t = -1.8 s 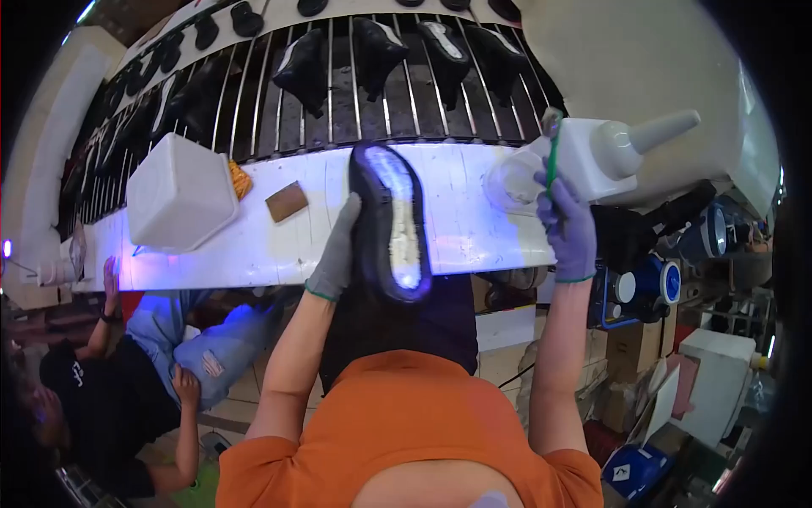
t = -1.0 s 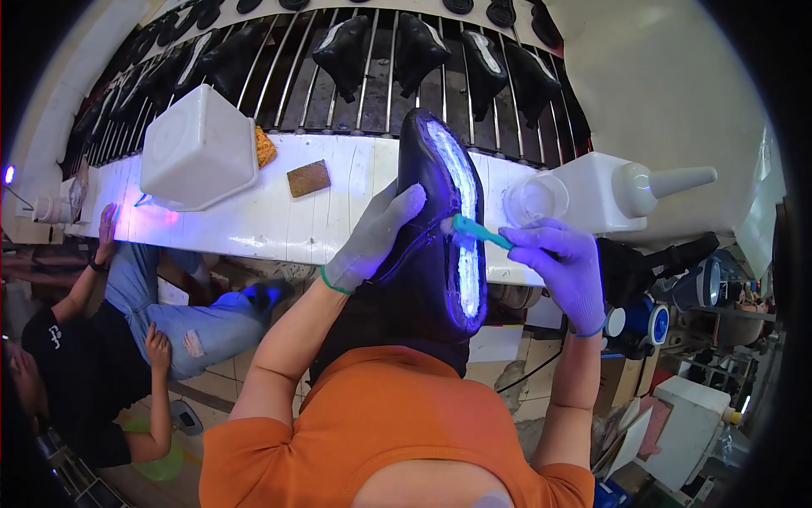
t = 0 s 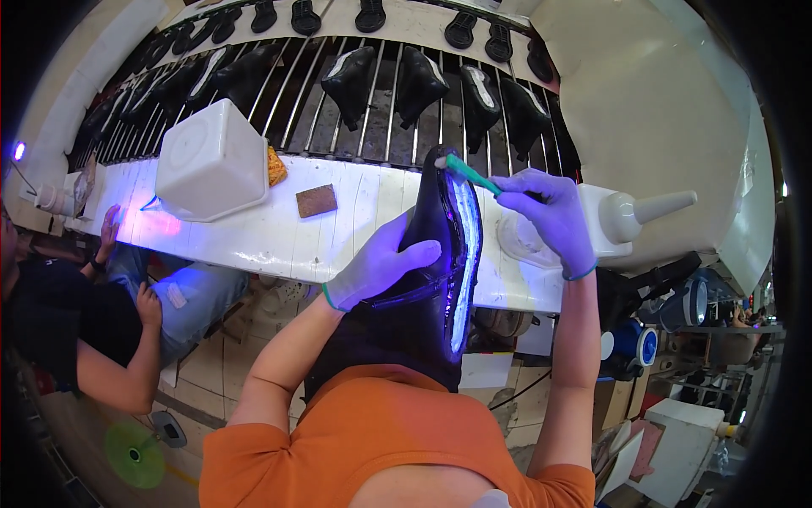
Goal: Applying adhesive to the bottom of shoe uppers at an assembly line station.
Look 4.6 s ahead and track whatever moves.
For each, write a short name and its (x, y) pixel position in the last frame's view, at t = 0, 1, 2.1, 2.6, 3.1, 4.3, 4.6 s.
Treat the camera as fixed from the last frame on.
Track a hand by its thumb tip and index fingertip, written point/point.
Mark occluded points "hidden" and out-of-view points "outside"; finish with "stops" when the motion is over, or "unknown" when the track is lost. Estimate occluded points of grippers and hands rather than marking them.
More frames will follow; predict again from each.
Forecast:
green toothbrush: (471, 174) (466, 313) (465, 321) (467, 270) (470, 310) (467, 302) (481, 310)
black ankle boot upper: (438, 257) (429, 250) (435, 292) (423, 262) (432, 281) (423, 328) (417, 322)
left hand: (440, 247)/(444, 220) (416, 217)/(429, 216) (442, 237)/(461, 248) (413, 210)/(434, 227) (432, 228)/(449, 243) (484, 330)/(483, 324) (477, 309)/(482, 313)
right hand: (502, 202)/(497, 183) (506, 304)/(492, 290) (503, 315)/(486, 298) (500, 285)/(491, 269) (508, 313)/(494, 293) (502, 294)/(487, 276) (512, 297)/(496, 280)

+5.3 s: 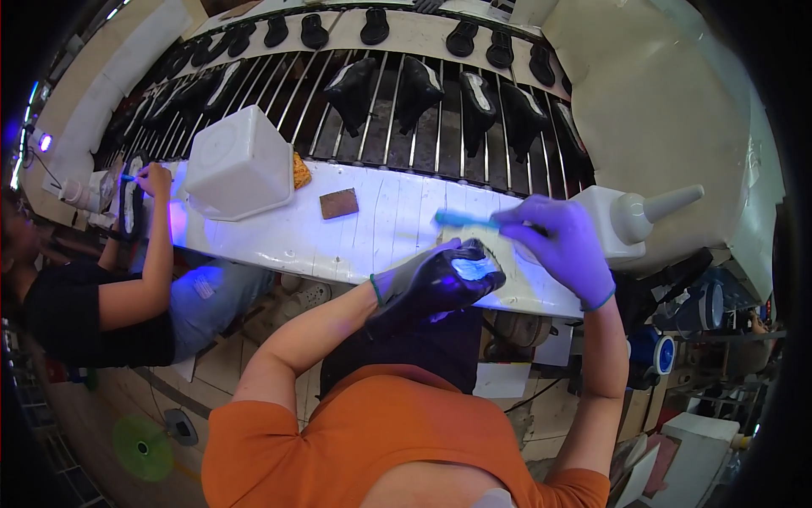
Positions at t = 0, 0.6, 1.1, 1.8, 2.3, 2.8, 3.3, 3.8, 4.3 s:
green toothbrush: (467, 220) (496, 196) (492, 218) (492, 222) (492, 232) (487, 229) (503, 224) (553, 246) (550, 243)
black ankle boot upper: (444, 282) (414, 221) (386, 193) (329, 54) (294, 91) (287, 86) stops
black ankle boot upper: (417, 91) (417, 91) (417, 91) (417, 91) (417, 91) (413, 81) (396, 151) (446, 233) (411, 221)
left hand: (461, 246)/(479, 273) (414, 287)/(399, 204) (367, 247)/(362, 190) (327, 71)/(305, 61) (290, 114)/(270, 110) (422, 118)/(391, 83) (370, 193)/(353, 167) (461, 227)/(429, 195) (443, 247)/(434, 207)
right hand: (507, 232)/(501, 216) (503, 226)/(504, 212) (492, 243)/(495, 232) (495, 246)/(497, 236) (493, 255)/(496, 244) (491, 254)/(494, 242) (503, 252)/(511, 238) (562, 265)/(564, 266) (554, 265)/(552, 264)

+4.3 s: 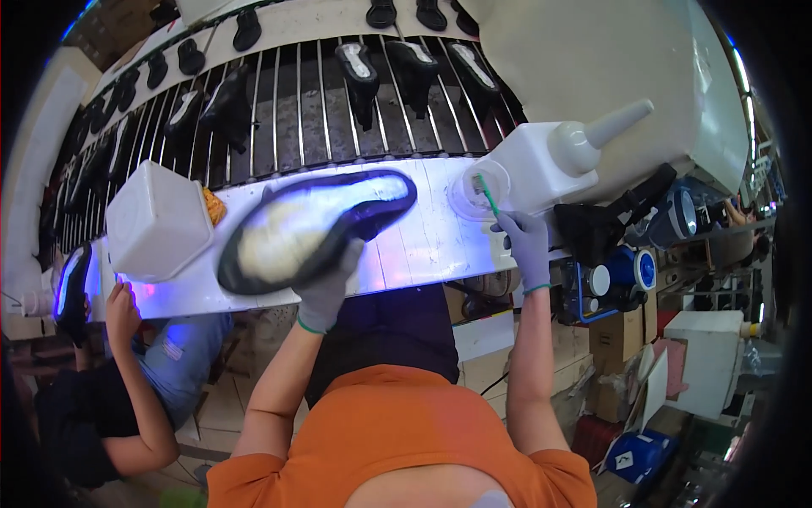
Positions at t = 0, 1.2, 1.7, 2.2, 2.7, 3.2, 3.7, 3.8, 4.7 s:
green toothbrush: (487, 196) (423, 230) (430, 186) (426, 256) (426, 231) (411, 309) (413, 212) (412, 198) (451, 190)
black ankle boot upper: (315, 231) (390, 264) (394, 265) (394, 265) (391, 263) (386, 270) (403, 235) (404, 227) (384, 213)
left hand: (363, 242)/(340, 204) (425, 276)/(362, 257) (420, 273)/(378, 256) (420, 271)/(381, 250) (417, 265)/(371, 231) (412, 280)/(382, 218) (398, 290)/(406, 251) (392, 284)/(404, 251) (368, 248)/(395, 203)
right hand: (498, 218)/(496, 217) (446, 250)/(444, 235) (453, 208)/(452, 198) (455, 273)/(445, 255) (456, 252)/(450, 236) (446, 308)/(433, 285) (461, 213)/(448, 185) (461, 199)/(448, 174) (502, 197)/(495, 183)

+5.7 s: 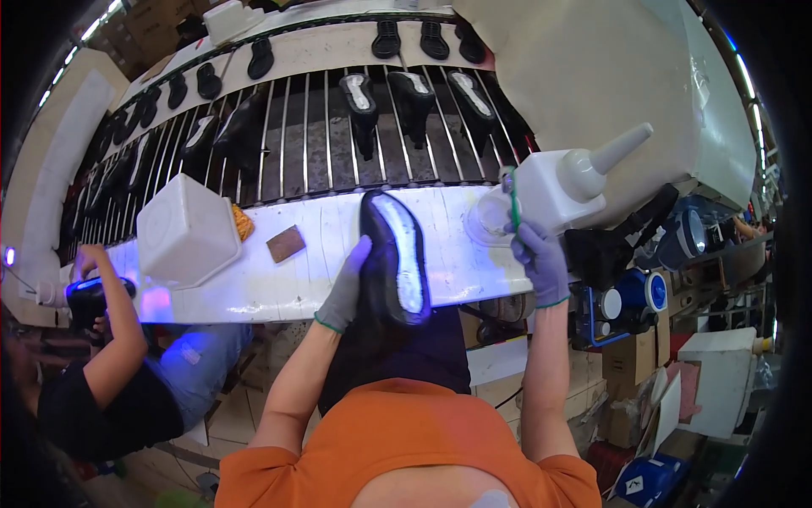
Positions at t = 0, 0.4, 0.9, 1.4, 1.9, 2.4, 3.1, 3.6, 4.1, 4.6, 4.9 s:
green toothbrush: (514, 201) (464, 295) (454, 247) (437, 194) (444, 230) (446, 256) (462, 322) (453, 321) (449, 311) (455, 311) (442, 286)
black ankle boot upper: (393, 258) (413, 257) (416, 265) (423, 273) (416, 278) (404, 271) (408, 274) (416, 332) (410, 350) (407, 342) (407, 330)
left hand: (364, 238)/(391, 242) (384, 232)/(407, 233) (401, 242)/(413, 232) (422, 277)/(417, 240) (408, 265)/(415, 251) (393, 249)/(402, 245) (396, 230)/(418, 243) (435, 282)/(457, 291) (461, 339)/(474, 321) (455, 334)/(474, 317) (457, 325)/(459, 314)
right hand: (519, 225)/(506, 220) (504, 300)/(493, 278) (489, 263)/(482, 244) (474, 217)/(468, 203) (482, 235)/(472, 219) (484, 272)/(470, 255) (496, 314)/(479, 295) (484, 311)/(466, 296) (477, 298)/(461, 284) (484, 301)/(467, 285) (477, 287)/(462, 268)

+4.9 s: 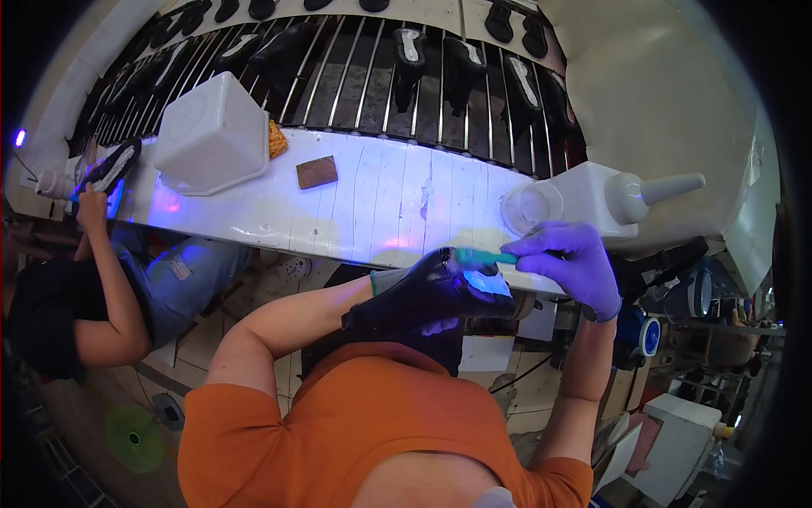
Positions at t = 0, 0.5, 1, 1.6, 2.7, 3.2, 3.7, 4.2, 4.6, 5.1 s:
green toothbrush: (483, 257) (491, 278) (518, 303) (503, 205) (473, 238) (475, 241) (490, 258) (482, 257) (485, 150) (494, 167)
black ankle boot upper: (434, 292) (434, 305) (426, 301) (390, 215) (411, 252) (419, 256) (422, 257) (422, 264) (417, 248) (375, 209)
left hand: (490, 301)/(489, 290) (493, 307)/(492, 319) (454, 279)/(464, 310) (351, 165)/(405, 188) (408, 204)/(434, 209) (408, 201)/(430, 203) (412, 204)/(431, 208) (414, 208)/(432, 213) (404, 191)/(432, 207) (357, 166)/(398, 191)
right hand: (518, 269)/(509, 245) (523, 278)/(511, 257) (542, 285)/(528, 274) (524, 223)/(511, 217) (510, 244)/(502, 220) (513, 245)/(504, 221) (530, 258)/(519, 234) (522, 257)/(512, 235) (518, 177)/(511, 167) (505, 192)/(487, 188)

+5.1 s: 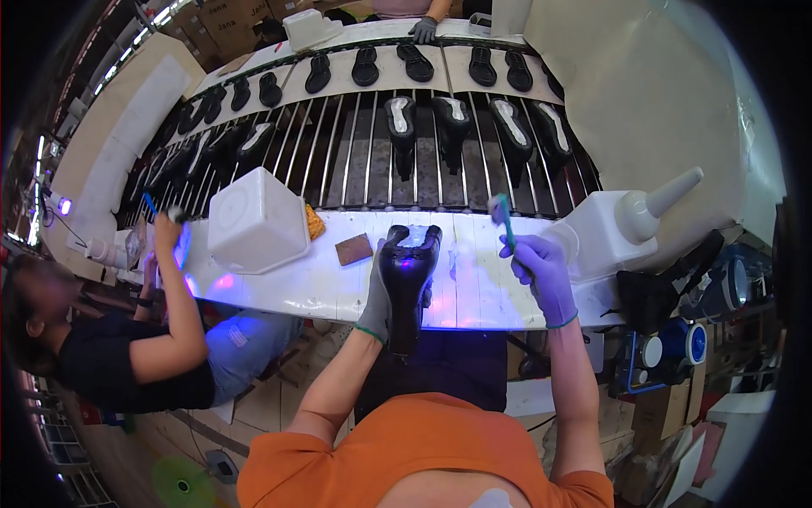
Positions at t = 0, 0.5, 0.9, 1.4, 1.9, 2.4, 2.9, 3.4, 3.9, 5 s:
green toothbrush: (505, 222) (483, 286) (486, 288) (489, 290) (486, 232) (475, 285) (470, 311) (490, 313) (525, 284) (531, 297)
black ankle boot upper: (409, 277) (431, 310) (445, 317) (450, 308) (440, 280) (428, 266) (424, 270) (419, 263) (343, 157) (320, 133)
left hand: (387, 240)/(427, 257) (469, 303)/(477, 285) (474, 296)/(476, 281) (431, 263)/(453, 261) (424, 243)/(432, 242) (439, 326)/(401, 256) (414, 336)/(411, 266) (421, 326)/(396, 251) (354, 180)/(345, 156) (311, 146)/(307, 160)
right hand: (518, 243)/(503, 242) (515, 284)/(505, 262) (516, 289)/(508, 265) (519, 291)/(510, 270) (509, 253)/(504, 239) (494, 297)/(490, 293) (490, 315)/(486, 309) (501, 318)/(494, 320) (523, 295)/(511, 298) (520, 306)/(517, 309)

